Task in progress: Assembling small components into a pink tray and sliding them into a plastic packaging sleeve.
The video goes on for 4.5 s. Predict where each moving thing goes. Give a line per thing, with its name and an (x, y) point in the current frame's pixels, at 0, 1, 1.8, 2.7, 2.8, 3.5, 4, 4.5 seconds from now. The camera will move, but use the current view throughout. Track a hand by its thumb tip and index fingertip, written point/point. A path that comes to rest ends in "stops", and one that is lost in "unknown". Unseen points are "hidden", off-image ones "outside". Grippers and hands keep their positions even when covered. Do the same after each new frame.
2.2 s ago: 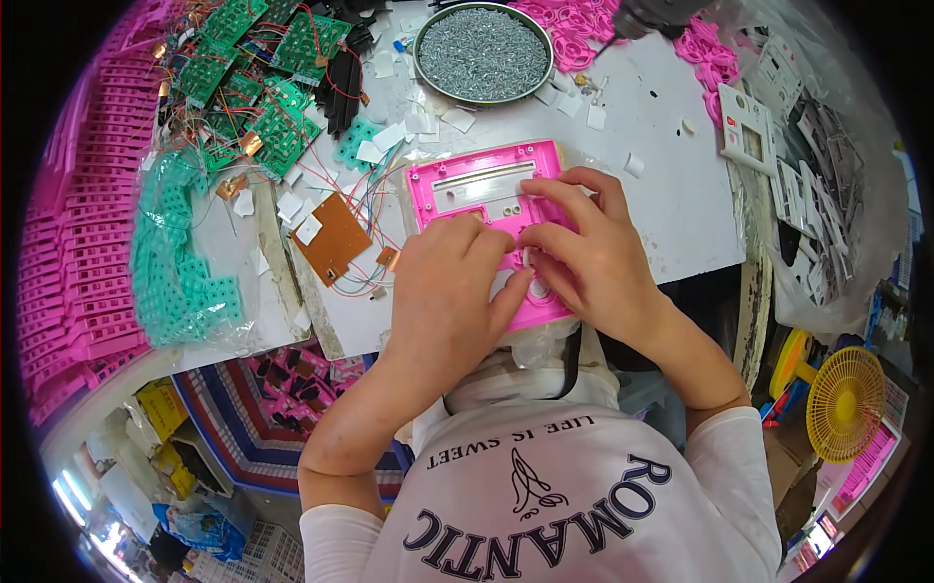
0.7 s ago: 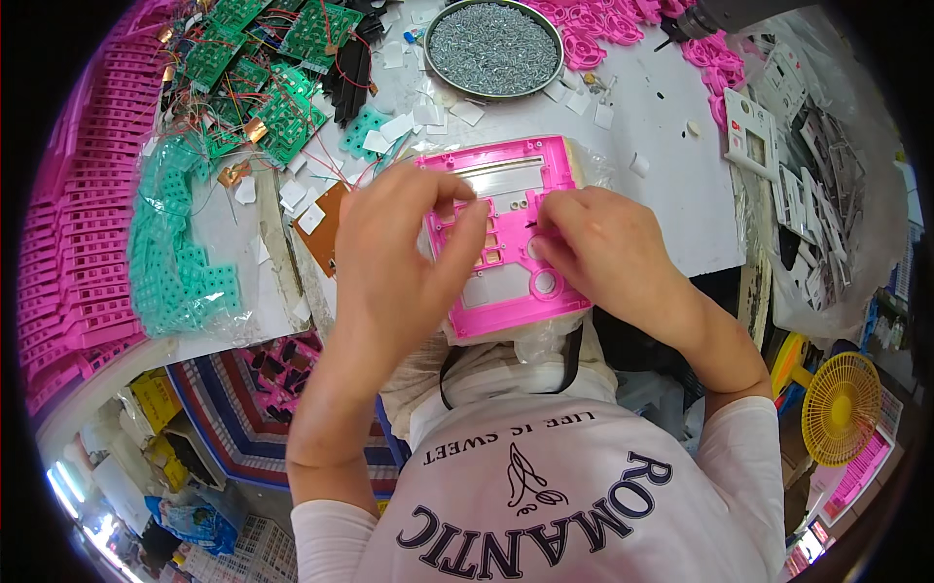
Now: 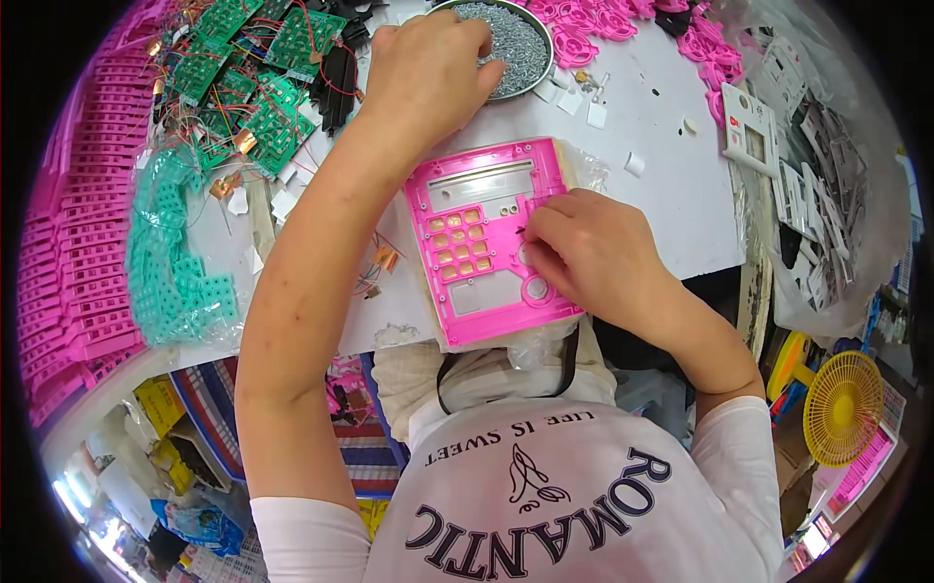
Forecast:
grey electric screwdriver: (723, 4) (723, 4) (810, 293) (694, 231) (760, 201) (762, 48) (764, 7) (764, 7)
teal rubber keypad: hidden hidden hidden hidden hidden (229, 299) (313, 309) (488, 340)
left hand: (492, 65)/(473, 54) (502, 49)/(484, 52) (537, 281)/(534, 266) (525, 270)/(523, 246) (505, 273)/(503, 247) (211, 291)/(214, 271) (285, 306)/(272, 303) (472, 364)/(459, 335)
right hand: (539, 249)/(545, 237) (771, 68)/(798, 40) (667, 331)/(667, 217) (558, 273)/(555, 214) (654, 245)/(610, 153) (711, 41)/(694, 17) (591, 259)/(675, 162) (495, 347)/(476, 315)

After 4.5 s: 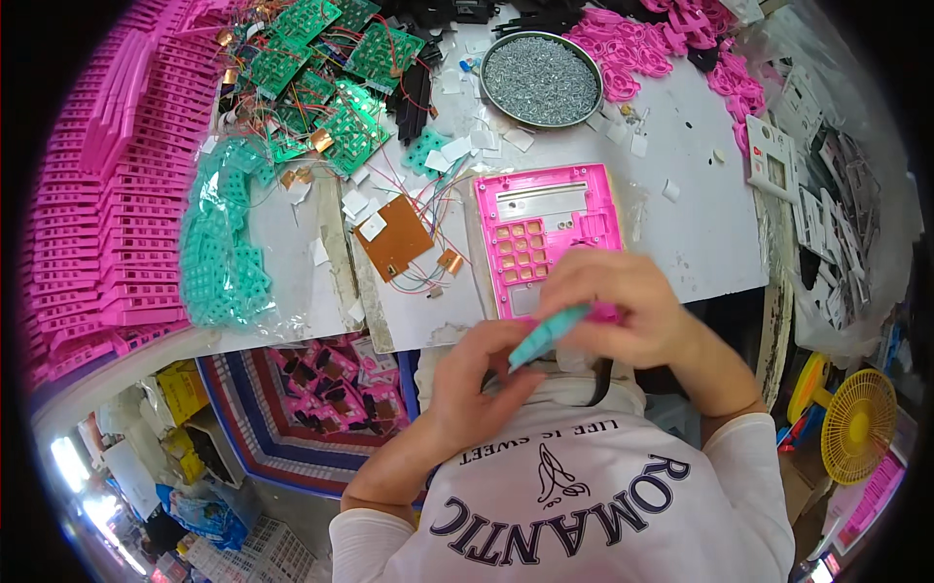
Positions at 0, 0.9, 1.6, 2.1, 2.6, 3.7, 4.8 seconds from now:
teal rubber keypad: (547, 335) (516, 251) (521, 243) stops
brown circuit board with wires: (393, 238) (393, 238) (292, 251) (284, 241) (350, 241) (351, 276) (376, 333)
left hand: (525, 362)/(518, 332) (408, 294)/(395, 277) (283, 248)/(277, 240) (260, 271)/(247, 248) (364, 274)/(334, 245) (361, 303)/(371, 256) (383, 352)/(386, 295)
right hand: (555, 340)/(542, 308) (536, 282)/(521, 221) (566, 331)/(552, 258) (464, 334)/(449, 306) (381, 247)/(376, 255) (459, 288)/(459, 239) (450, 301)/(445, 287)

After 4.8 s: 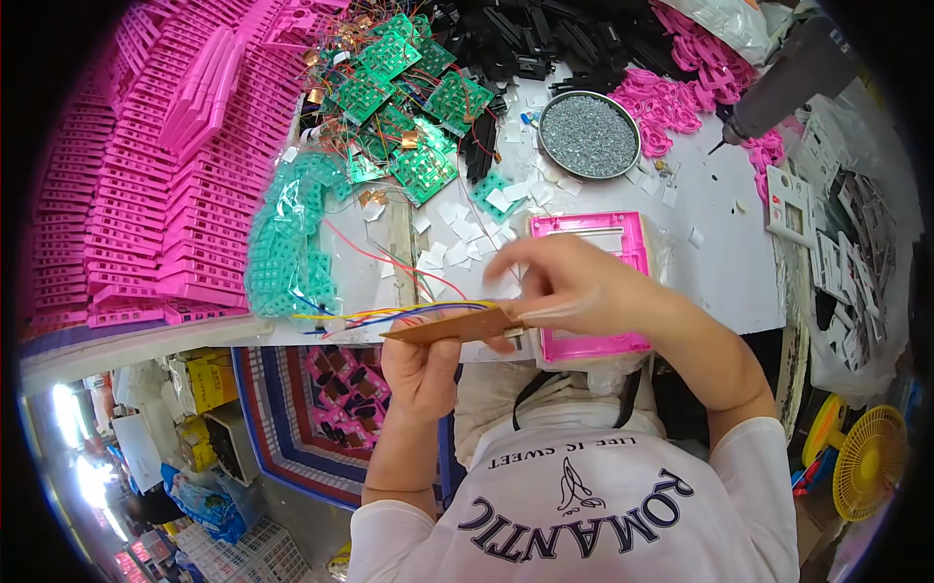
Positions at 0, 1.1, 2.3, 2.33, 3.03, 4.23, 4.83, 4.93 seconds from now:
brown circuit board with wires: (450, 325) (531, 330) (568, 337) (569, 338) (574, 286) (569, 282) stops
left hand: (449, 345)/(456, 301) (518, 339)/(534, 298) (553, 351)/(561, 344) (554, 353)/(562, 346) (556, 404)/(555, 336) (570, 181)/(568, 169) (579, 138)/(559, 140) (588, 176)/(575, 175)
right hand: (505, 314)/(501, 304) (700, 418)/(682, 397) (590, 326)/(572, 306) (587, 330)/(570, 309) (564, 267)/(561, 253) (564, 362)/(575, 298) (635, 276)/(652, 220) (736, 139)/(752, 89)

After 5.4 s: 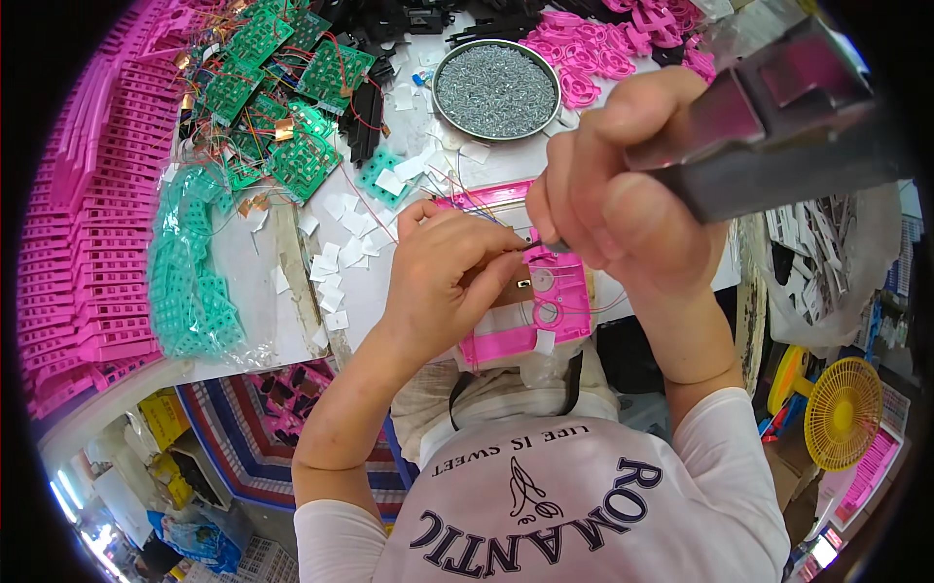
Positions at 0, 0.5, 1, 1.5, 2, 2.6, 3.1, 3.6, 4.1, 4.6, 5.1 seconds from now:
grey electric screwdriver: (759, 146) (766, 121) (707, 80) (685, 134) (686, 172) (732, 199) (734, 249) (653, 156) (605, 165) (736, 274) (725, 277)
left hand: (512, 261)/(512, 255) (492, 135)/(479, 125) (502, 76)/(479, 71) (483, 74)/(463, 76) (474, 258)/(473, 254) (497, 290)/(487, 289) (502, 313)/(482, 314) (400, 294)/(402, 253) (429, 310)/(416, 270) (476, 306)/(471, 253) (478, 307)/(478, 237)
right hand: (652, 199)/(617, 78) (677, 124)/(649, 49) (575, 137)/(545, 72) (521, 200)/(519, 140) (512, 227)/(521, 176) (528, 255)/(536, 187) (531, 329)/(529, 240) (442, 243)/(451, 190) (416, 255)/(425, 205) (531, 371)/(521, 262) (520, 353)/(524, 273)

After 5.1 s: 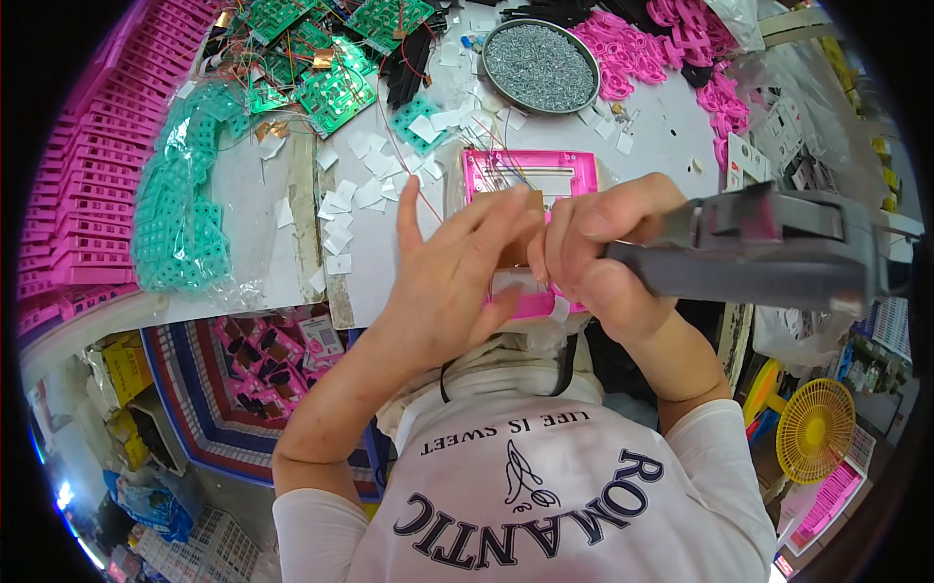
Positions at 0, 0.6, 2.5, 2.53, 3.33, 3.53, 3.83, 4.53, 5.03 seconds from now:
grey electric screwdriver: (752, 255) (685, 262) (653, 63) stops
left hand: (499, 264)/(523, 187) (479, 264)/(502, 204) (489, 272)/(493, 263) (490, 272)/(495, 263) (486, 278)/(491, 268) (489, 276)/(493, 268) (494, 281)/(496, 274) (503, 260)/(504, 268) (488, 283)/(500, 270)
right hand: (596, 280)/(597, 211) (507, 272)/(527, 238) (524, 272)/(534, 263) (524, 272)/(534, 263) (524, 276)/(532, 264) (524, 278)/(531, 264) (526, 272)/(526, 250) (516, 305)/(513, 282) (524, 312)/(520, 298)

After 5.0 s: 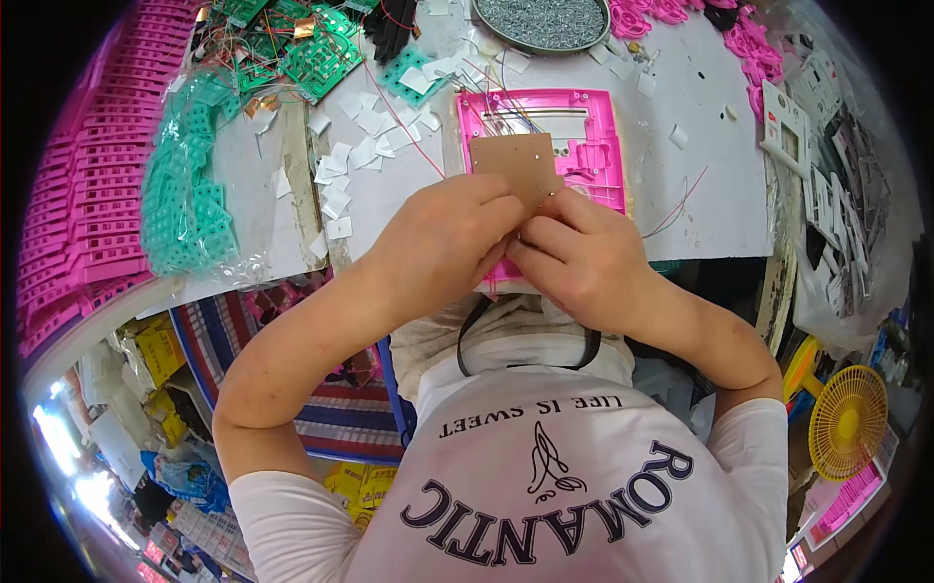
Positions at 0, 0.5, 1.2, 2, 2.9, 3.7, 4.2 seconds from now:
left hand: (496, 240)/(507, 225) (495, 244)/(508, 230) (504, 299)/(487, 302) (498, 209)/(496, 226) (484, 276)/(491, 252) (541, 316)/(568, 267) (569, 317)/(597, 266)
right hand: (537, 271)/(532, 256) (543, 277)/(537, 264) (538, 283)/(508, 229) (551, 287)/(520, 242) (617, 293)/(619, 278) (605, 272)/(620, 259) (622, 288)/(619, 267)

